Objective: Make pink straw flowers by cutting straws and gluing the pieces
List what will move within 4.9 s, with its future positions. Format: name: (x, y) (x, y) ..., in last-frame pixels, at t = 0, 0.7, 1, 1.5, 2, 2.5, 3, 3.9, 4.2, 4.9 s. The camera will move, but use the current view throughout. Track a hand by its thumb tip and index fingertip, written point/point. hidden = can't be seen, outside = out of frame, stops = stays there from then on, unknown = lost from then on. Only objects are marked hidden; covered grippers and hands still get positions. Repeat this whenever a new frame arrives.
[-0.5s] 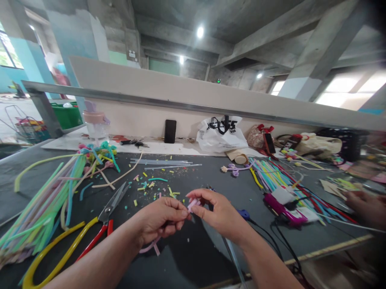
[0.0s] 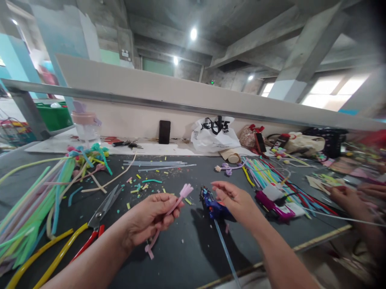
pink straw flower with stem: (180, 200) (179, 196) (176, 195) (176, 194) (176, 194) (176, 194) (175, 192) (162, 178) (167, 183) (174, 191)
blue hot glue gun: (213, 207) (213, 197) (221, 192) (211, 214) (211, 212) (211, 211) (216, 202) (206, 207) stops
left hand: (178, 200)/(182, 207) (177, 200)/(180, 207) (178, 197)/(177, 202) (178, 198)/(176, 201) (178, 199)/(177, 201) (179, 199)/(177, 201) (176, 196)/(175, 198) (166, 185)/(165, 184) (170, 188)/(170, 190) (175, 195)/(175, 199)
right hand: (217, 191)/(211, 186) (227, 207)/(216, 191) (212, 199)/(212, 196) (201, 218)/(210, 219) (199, 219)/(211, 220) (199, 217)/(212, 220) (204, 208)/(214, 211) (180, 219)/(166, 218) unknown

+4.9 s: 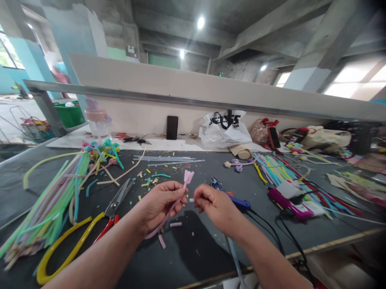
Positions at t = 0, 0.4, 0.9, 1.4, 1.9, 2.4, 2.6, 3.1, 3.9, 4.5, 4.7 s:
pink straw flower with stem: (185, 185) (191, 193) (190, 192) (195, 199) (195, 202) (194, 204) (194, 205) (194, 205) (195, 203) (192, 198) (193, 197)
left hand: (186, 190)/(186, 193) (191, 199)/(190, 201) (192, 196)/(191, 196) (198, 206)/(195, 204) (197, 209)/(196, 207) (193, 211)/(195, 210) (192, 212)/(195, 211) (191, 212)/(194, 211) (194, 208)/(194, 210) (189, 205)/(190, 204) (189, 205)/(190, 203)
right hand: (200, 200)/(196, 204) (195, 200)/(195, 204) (206, 190)/(207, 194) (204, 195)/(205, 199) (203, 197)/(204, 200) (203, 198)/(204, 201) (203, 198)/(203, 201) (201, 199)/(203, 200) (201, 203)/(197, 188) (203, 192)/(199, 186) (202, 193)/(199, 186)

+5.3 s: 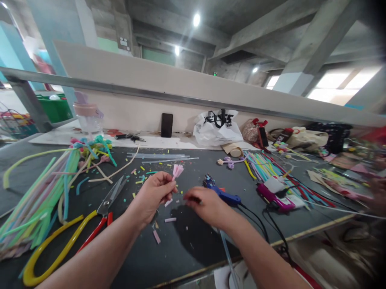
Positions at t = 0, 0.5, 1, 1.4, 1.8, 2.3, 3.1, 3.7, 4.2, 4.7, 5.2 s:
pink straw flower with stem: (174, 179) (180, 186) (179, 184) (179, 183) (177, 181) (178, 181) (178, 181) (176, 180) (173, 178) (177, 182) (184, 190)
blue hot glue gun: (221, 193) (221, 193) (216, 194) (219, 185) (228, 185) (212, 199) (212, 199) (208, 196) (230, 201) stops
short pink straw piece: (171, 220) (175, 225) (162, 236) (162, 236) (162, 236) (162, 236) (162, 236) (162, 236) (162, 240) (179, 212) (194, 189)
left hand: (178, 183)/(173, 184) (185, 191)/(177, 192) (181, 185)/(176, 191) (181, 185)/(175, 191) (179, 183)/(173, 189) (180, 182)/(175, 189) (180, 182)/(175, 190) (178, 182)/(173, 189) (175, 180)/(172, 186) (180, 183)/(175, 191) (186, 190)/(180, 195)
right hand: (188, 203)/(183, 202) (184, 221)/(175, 223) (229, 203)/(217, 187) (228, 194)/(222, 182) (218, 192)/(216, 190) (202, 203)/(210, 211) (199, 206)/(209, 212) (217, 205)/(212, 196) (164, 237)/(161, 238) (181, 213)/(169, 214) (199, 189)/(196, 192)

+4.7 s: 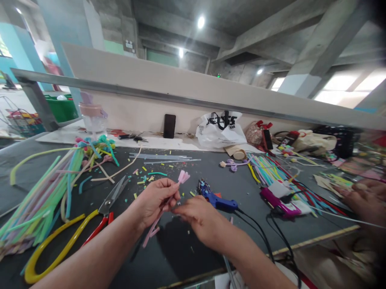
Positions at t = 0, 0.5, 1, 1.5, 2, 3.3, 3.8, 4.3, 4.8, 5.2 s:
pink straw flower with stem: (179, 183) (186, 191) (188, 194) (187, 199) (187, 199) (188, 193) (189, 193) (187, 188) (189, 190) (192, 189)
short pink straw piece: (180, 214) (196, 190) hidden hidden hidden hidden hidden hidden hidden hidden
left hand: (182, 184)/(177, 192) (188, 191)/(181, 196) (188, 195)/(183, 200) (189, 199)/(184, 205) (187, 202)/(181, 207) (187, 196)/(184, 199) (188, 196)/(183, 201) (188, 190)/(184, 193) (189, 194)/(186, 195) (191, 194)/(188, 196)
right hand: (183, 215)/(171, 215) (201, 191)/(198, 194) (197, 191)/(198, 197) (197, 193)/(198, 199) (195, 194)/(196, 199) (191, 195)/(188, 182) (191, 193)/(189, 184) (192, 192)/(186, 188) (191, 192)/(182, 190) (191, 191)/(185, 185)

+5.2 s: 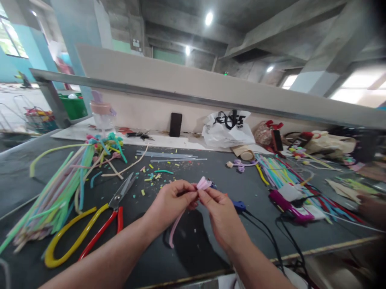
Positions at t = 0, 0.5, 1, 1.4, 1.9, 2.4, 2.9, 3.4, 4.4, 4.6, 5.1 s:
pink straw flower with stem: (198, 189) (199, 192) (192, 186) (187, 172) (175, 163) (178, 158) (184, 173) stops
blue hot glue gun: (237, 206) (237, 206) (237, 206) (237, 206) (237, 206) (237, 206) (216, 196) (223, 184) (219, 196) stops
left hand: (197, 194)/(195, 195) (200, 196)/(196, 203) (194, 189)/(194, 197) (188, 171)/(189, 181) (177, 165)/(178, 172) (179, 158)/(180, 165) (186, 176)/(183, 182) (190, 180)/(185, 187) stops
right hand: (198, 191)/(191, 185) (201, 190)/(195, 185) (192, 193)/(185, 184) (195, 191)/(198, 205) (166, 239)/(162, 237) (174, 228)/(163, 231) (229, 204)/(214, 189) (225, 192)/(225, 177) (209, 201)/(218, 207) stops

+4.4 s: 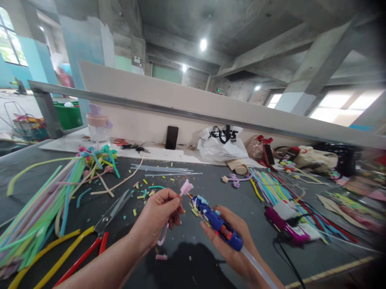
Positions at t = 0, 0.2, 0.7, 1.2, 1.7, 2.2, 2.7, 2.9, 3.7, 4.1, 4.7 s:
pink straw flower with stem: (182, 194) (181, 194) (182, 193) (181, 194) (174, 187) (172, 185) (183, 196) (186, 198) (183, 196) (187, 201) (191, 208)
blue hot glue gun: (216, 222) (216, 222) (215, 223) (223, 219) (219, 215) (226, 233) stops
short pink straw piece: (170, 224) (170, 224) (170, 224) (170, 224) (170, 224) (170, 224) (182, 237) (198, 220) hidden hidden (200, 206)
left hand: (183, 197)/(179, 206) (183, 198)/(180, 205) (183, 198)/(179, 206) (183, 197)/(179, 206) (176, 190)/(172, 197) (174, 190)/(169, 195) (185, 200)/(179, 207) (187, 202)/(182, 209) (186, 200)/(184, 204) (190, 206)/(185, 209) (192, 212)/(187, 219)
right hand: (205, 224)/(215, 231) (205, 222)/(217, 232) (205, 223)/(215, 233) (209, 217)/(219, 228) (230, 225)/(220, 211) (193, 240)/(184, 231) (190, 238)/(182, 238) (200, 221)/(200, 222) (188, 220)/(190, 205) (190, 214)/(191, 220) (204, 208)/(203, 212)

